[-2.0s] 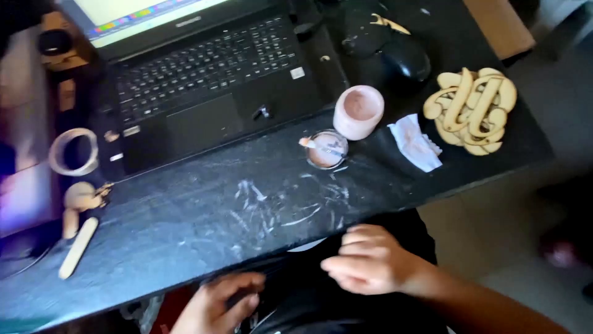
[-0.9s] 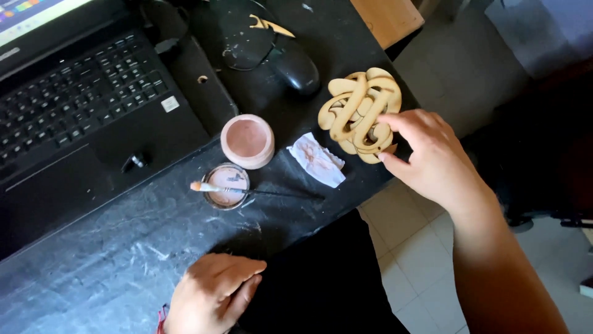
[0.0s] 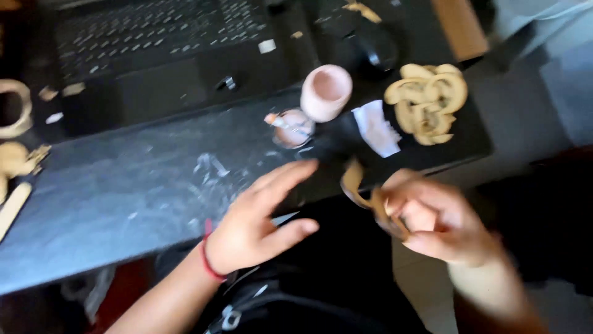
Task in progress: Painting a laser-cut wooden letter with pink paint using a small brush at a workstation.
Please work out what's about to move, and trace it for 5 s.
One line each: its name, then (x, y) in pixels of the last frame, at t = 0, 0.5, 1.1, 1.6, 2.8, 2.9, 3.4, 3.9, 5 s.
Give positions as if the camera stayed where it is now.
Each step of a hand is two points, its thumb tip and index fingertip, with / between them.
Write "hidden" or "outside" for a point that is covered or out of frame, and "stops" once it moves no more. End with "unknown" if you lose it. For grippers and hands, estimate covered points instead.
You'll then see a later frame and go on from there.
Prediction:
wooden script letter n: (373, 200) (319, 204) (265, 190) (239, 178) stops
small black-handled paintbrush: (319, 145) (319, 145) (319, 145) (319, 145) (380, 59) (384, 64) (385, 62) (417, 54) (404, 80)
left hand: (312, 227)/(311, 169) (286, 245)/(298, 233) (243, 254)/(256, 238) (198, 249)/(201, 238) (241, 215)/(223, 160) stops
right hand: (415, 242)/(393, 212) (360, 211)/(332, 212) (256, 189)/(259, 182) (323, 146)/(326, 129) (357, 66)/(361, 62) (350, 70)/(359, 65) (353, 73)/(360, 68) (382, 55)/(391, 59) (406, 80)/(420, 74)

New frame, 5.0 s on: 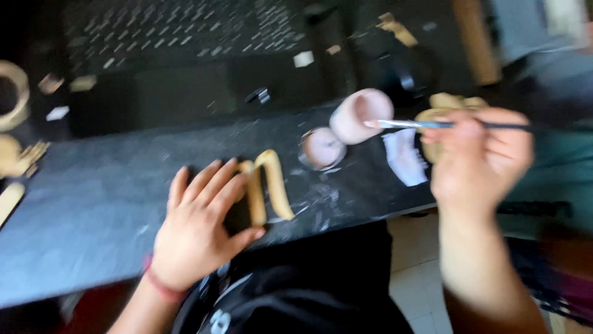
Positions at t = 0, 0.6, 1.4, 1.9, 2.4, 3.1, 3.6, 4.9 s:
wooden script letter n: (257, 186) (257, 186) (265, 191) (266, 196) (262, 196) (258, 190) (261, 197) (263, 203)
small black-handled paintbrush: (461, 125) (428, 188) (432, 230) (385, 238) (379, 253) (362, 286) (391, 281) (361, 314)
left hand: (264, 234)/(248, 177) (241, 188)/(229, 158) (246, 183)/(245, 187) (237, 198)/(240, 194) (231, 201)/(234, 197) (226, 196)/(228, 191) (223, 202)/(228, 193) (236, 211)/(232, 195)
right hand: (467, 128)/(473, 118) (433, 190)/(426, 181) (448, 244)/(456, 224) (380, 238)/(383, 220) (360, 246)/(366, 229) (345, 278)/(344, 264) (388, 285)/(388, 263) (349, 313)/(345, 298)

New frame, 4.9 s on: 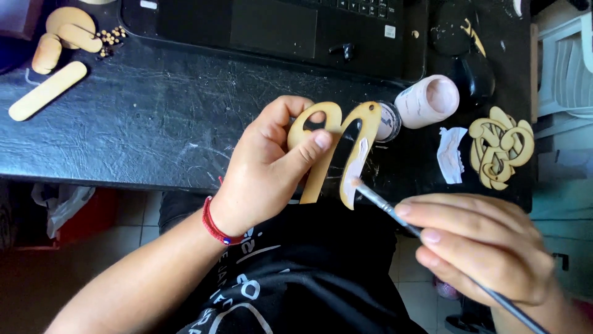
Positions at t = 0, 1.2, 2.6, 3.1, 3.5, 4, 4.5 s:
wooden script letter n: (330, 148) (327, 144) (325, 145) (325, 155) (328, 157) (324, 162) (325, 170)
small black-handled paintbrush: (437, 252) (431, 275) (421, 271) (477, 245) (486, 233) (487, 229) (505, 203)
left hand: (328, 135)/(321, 123) (324, 130)/(317, 118) (321, 132)/(312, 121) (322, 139)/(313, 128) (324, 142)/(317, 129) (321, 148)/(318, 133) (322, 155)/(319, 142)
right hand: (416, 254)/(422, 236) (409, 281)/(418, 267) (402, 276)/(403, 254) (470, 243)/(483, 223) (442, 223)/(458, 220) (450, 223)/(470, 211) (476, 207)/(501, 198)

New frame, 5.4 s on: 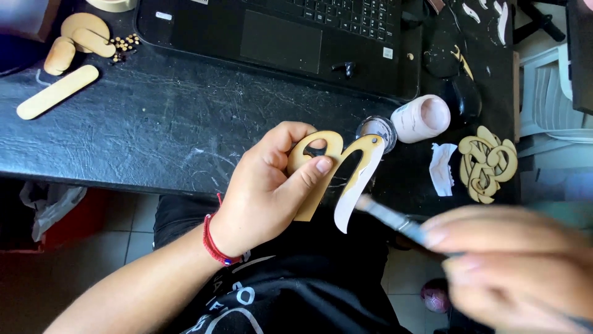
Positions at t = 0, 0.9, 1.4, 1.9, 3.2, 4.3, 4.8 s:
wooden script letter n: (330, 173) (329, 172) (331, 172) (330, 175) (330, 181) (336, 183) (338, 186)
small black-handled paintbrush: (468, 262) (441, 274) (456, 271) (486, 225) (497, 207) (504, 237) (488, 238)
left hand: (327, 159)/(323, 146) (327, 158)/(322, 145) (329, 158)/(323, 145) (327, 161)/(322, 149) (330, 168)/(325, 155) (336, 169)/(331, 158) (338, 174)/(332, 162)
right hand: (448, 276)/(468, 266) (404, 261)/(418, 262) (404, 262)/(423, 264) (449, 219)/(468, 217) (474, 194)/(498, 205) (482, 242)/(509, 244) (446, 225)/(472, 224)

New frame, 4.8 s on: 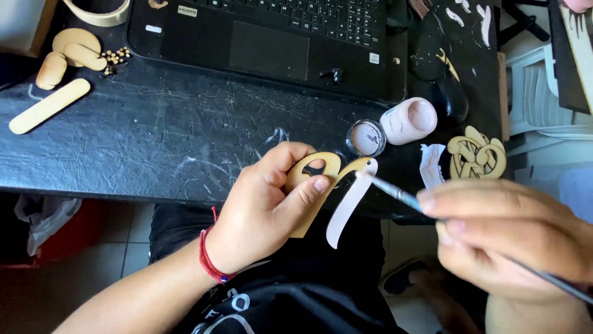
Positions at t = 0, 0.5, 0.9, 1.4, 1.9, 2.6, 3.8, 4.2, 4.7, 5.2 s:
wooden script letter n: (326, 191) (326, 190) (327, 186) (328, 186) (328, 185) (325, 185) (319, 186) (295, 164) (286, 172) (286, 172)
small black-handled paintbrush: (468, 237) (483, 226) (468, 239) (465, 242) (450, 247) (443, 256) (483, 214) (420, 211) (398, 178) (352, 157)
left hand: (325, 179)/(320, 167) (327, 181)/(322, 169) (326, 178)/(321, 166) (327, 176)/(319, 166) (326, 178)/(319, 165) (321, 176)/(316, 165) (315, 178)/(309, 163) (285, 153)/(285, 150) (267, 179)/(251, 141) (268, 187)/(265, 147)
right hand: (429, 225)/(452, 224) (446, 194)/(459, 213) (434, 223)/(460, 220) (441, 230)/(464, 228) (421, 228)/(441, 228) (413, 258)/(446, 257) (491, 217)/(537, 217) (394, 203)/(408, 194) (375, 170)/(381, 171) (319, 148)/(326, 148)

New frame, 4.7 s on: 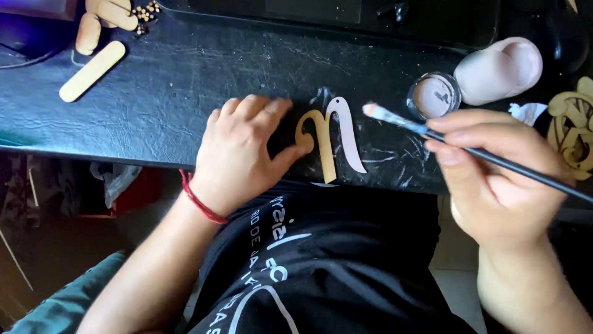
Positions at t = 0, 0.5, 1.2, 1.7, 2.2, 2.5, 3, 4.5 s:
small black-handled paintbrush: (474, 151) (409, 121) (417, 125) (418, 114) (406, 118) (403, 146) (414, 151) outside
left hand: (303, 147)/(286, 103) (305, 156)/(302, 110) stops
right hand: (441, 139)/(450, 140) (367, 110)/(376, 110) (369, 111)/(381, 112) (368, 102)/(378, 104) (359, 109)/(368, 111) (360, 135)/(371, 130) (359, 161)/(366, 155) outside

